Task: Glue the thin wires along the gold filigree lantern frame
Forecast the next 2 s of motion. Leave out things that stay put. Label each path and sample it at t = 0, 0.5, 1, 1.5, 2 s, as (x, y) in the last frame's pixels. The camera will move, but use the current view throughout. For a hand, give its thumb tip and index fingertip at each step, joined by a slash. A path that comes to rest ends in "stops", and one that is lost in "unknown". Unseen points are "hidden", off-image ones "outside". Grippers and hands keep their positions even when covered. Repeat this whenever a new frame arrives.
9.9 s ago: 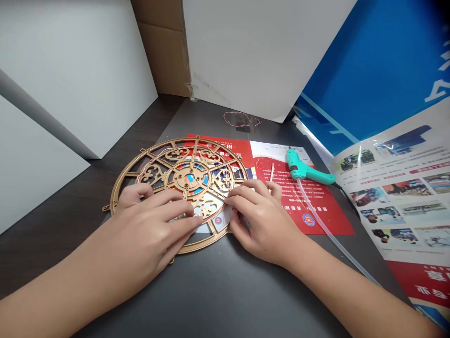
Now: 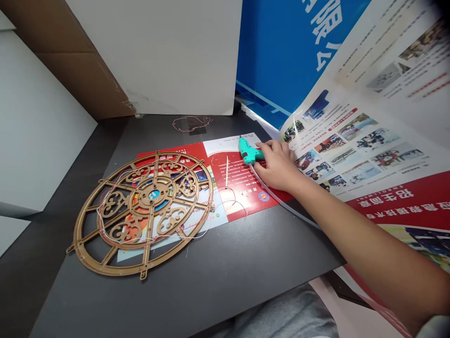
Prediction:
teal hot glue gun: (249, 152) (248, 151) (249, 154) (257, 136) (255, 140)
thin wire with red and white leads: (184, 236) (184, 236) (199, 233) (166, 255) hidden
right hand: (250, 162)/(254, 147) (250, 162)/(254, 147) (250, 163)/(253, 151) (253, 153)/(257, 139) (250, 155)/(254, 140)

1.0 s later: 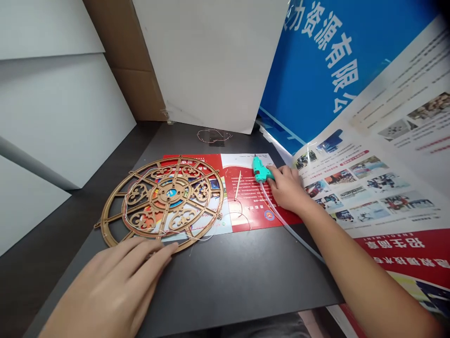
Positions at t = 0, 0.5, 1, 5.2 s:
teal hot glue gun: (261, 171) (271, 156) (269, 159) (261, 160)
thin wire with red and white leads: (200, 237) (166, 251) hidden hidden
left hand: (150, 273)/(170, 255) (127, 246)/(137, 250) unknown
right hand: (260, 179)/(265, 169) (265, 171)/(271, 159) (262, 173)/(268, 159) (256, 175)/(262, 163)

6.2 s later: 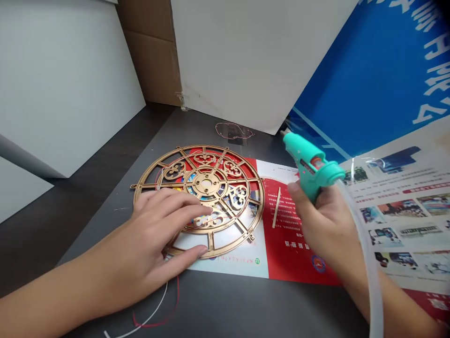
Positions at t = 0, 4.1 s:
thin wire with red and white leads: (167, 286) (169, 261)
left hand: (195, 238)/(206, 216) (180, 208)/(180, 225)

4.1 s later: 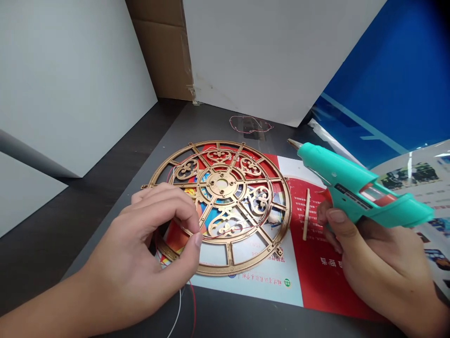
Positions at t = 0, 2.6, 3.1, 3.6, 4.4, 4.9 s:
teal hot glue gun: hidden hidden (376, 191) (362, 211) (347, 233) (355, 217)
thin wire with red and white leads: (181, 291) (157, 257) (160, 258) (179, 279) (183, 275) (183, 275)
left hand: (193, 214)/(193, 235) (158, 178)/(162, 179) (167, 169)/(166, 185) (181, 200)/(198, 207) (207, 261)/(228, 232) (201, 255)/(234, 240)

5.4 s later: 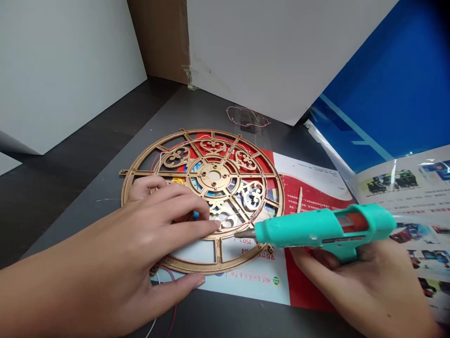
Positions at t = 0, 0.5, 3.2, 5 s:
teal hot glue gun: (329, 231) (311, 244) (321, 269) hidden
left hand: (191, 252)/(220, 233) (192, 254)/(221, 237) (201, 254)/(221, 242) (189, 251)/(217, 235)
right hand: (299, 234)/(316, 272) (285, 247)/(284, 252) (303, 263)/(301, 273) unknown

